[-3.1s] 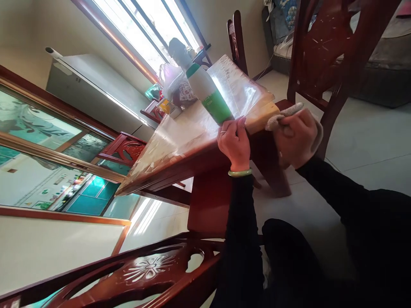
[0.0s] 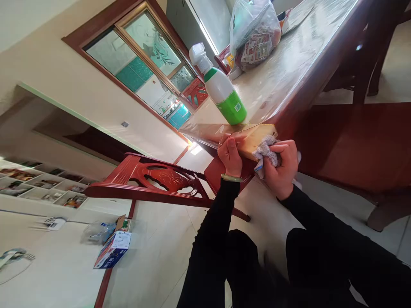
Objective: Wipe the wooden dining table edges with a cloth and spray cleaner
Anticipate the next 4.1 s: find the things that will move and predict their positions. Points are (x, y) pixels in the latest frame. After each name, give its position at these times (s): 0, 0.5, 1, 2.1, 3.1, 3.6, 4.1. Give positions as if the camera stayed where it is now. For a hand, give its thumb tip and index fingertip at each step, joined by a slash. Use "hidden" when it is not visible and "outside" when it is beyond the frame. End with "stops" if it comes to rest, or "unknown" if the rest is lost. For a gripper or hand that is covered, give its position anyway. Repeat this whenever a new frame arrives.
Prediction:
grey-white cleaning cloth: (268, 157) hidden hidden (270, 155) (260, 155) (260, 154) (277, 140)
left hand: (228, 137)/(243, 141) (225, 135)/(242, 137) (228, 137)/(243, 138) (230, 141)/(244, 140) (232, 140)/(245, 139) (235, 143)/(245, 142) (270, 153)/(251, 134)

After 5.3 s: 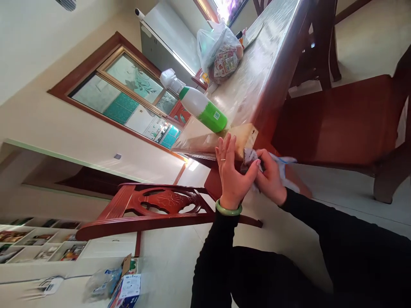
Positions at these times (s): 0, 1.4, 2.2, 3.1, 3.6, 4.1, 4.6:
grey-white cleaning cloth: (265, 166) (259, 155) (267, 143) (260, 146) (268, 135) (263, 136) (264, 134)
left hand: (258, 160)/(236, 134) (257, 139)/(253, 117) (254, 138)/(253, 109) (255, 143)/(254, 114) (260, 133)/(255, 111) (251, 146)/(253, 115) (251, 142)/(252, 115)
right hand: (251, 160)/(251, 164) (246, 153)/(248, 151) (252, 137)/(254, 136) (252, 141)/(253, 141) (254, 128)/(258, 129) (256, 130)/(258, 125) (254, 134)/(264, 119)

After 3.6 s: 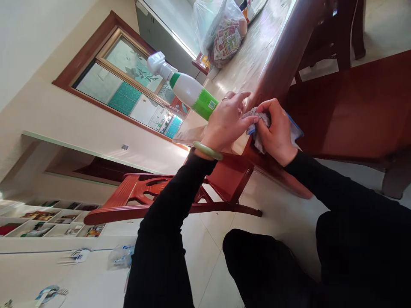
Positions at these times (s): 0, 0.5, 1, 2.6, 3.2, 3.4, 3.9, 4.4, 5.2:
grey-white cleaning cloth: (265, 127) (260, 129) (262, 127) (266, 127) (280, 132) (281, 132) (284, 134) (266, 134) (267, 134)
left hand: (257, 125)/(252, 101) (246, 140)/(249, 106) (247, 136)/(248, 105) (242, 133)/(247, 109) stops
right hand: (250, 120)/(254, 122) (253, 123)/(255, 117) (251, 127)/(262, 110) (252, 127)/(263, 111) (261, 117)/(266, 109) unknown

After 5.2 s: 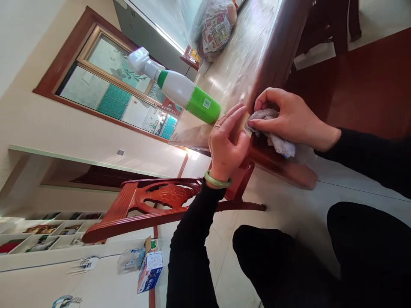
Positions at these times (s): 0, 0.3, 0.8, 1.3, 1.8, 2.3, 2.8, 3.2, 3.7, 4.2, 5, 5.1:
grey-white cleaning cloth: (271, 130) (272, 129) (271, 128) (273, 125) (287, 109) (280, 133) (264, 130) (266, 127) (269, 128) (269, 128) (271, 126) (268, 129)
left hand: (241, 132)/(249, 103) (242, 133)/(249, 103) (243, 134)/(249, 103) (236, 130)/(238, 105) (232, 130)/(239, 107) (232, 132)/(239, 107) (233, 132)/(240, 107) (240, 129)/(241, 107) (239, 127)/(242, 106) stops
right hand: (246, 122)/(259, 110) (247, 123)/(262, 112) (248, 120)/(259, 110) (272, 103)/(270, 109) (253, 101)/(251, 108) (251, 125)/(247, 131) (251, 117)/(252, 120) (244, 120)/(256, 116) (244, 118)/(257, 113) stops

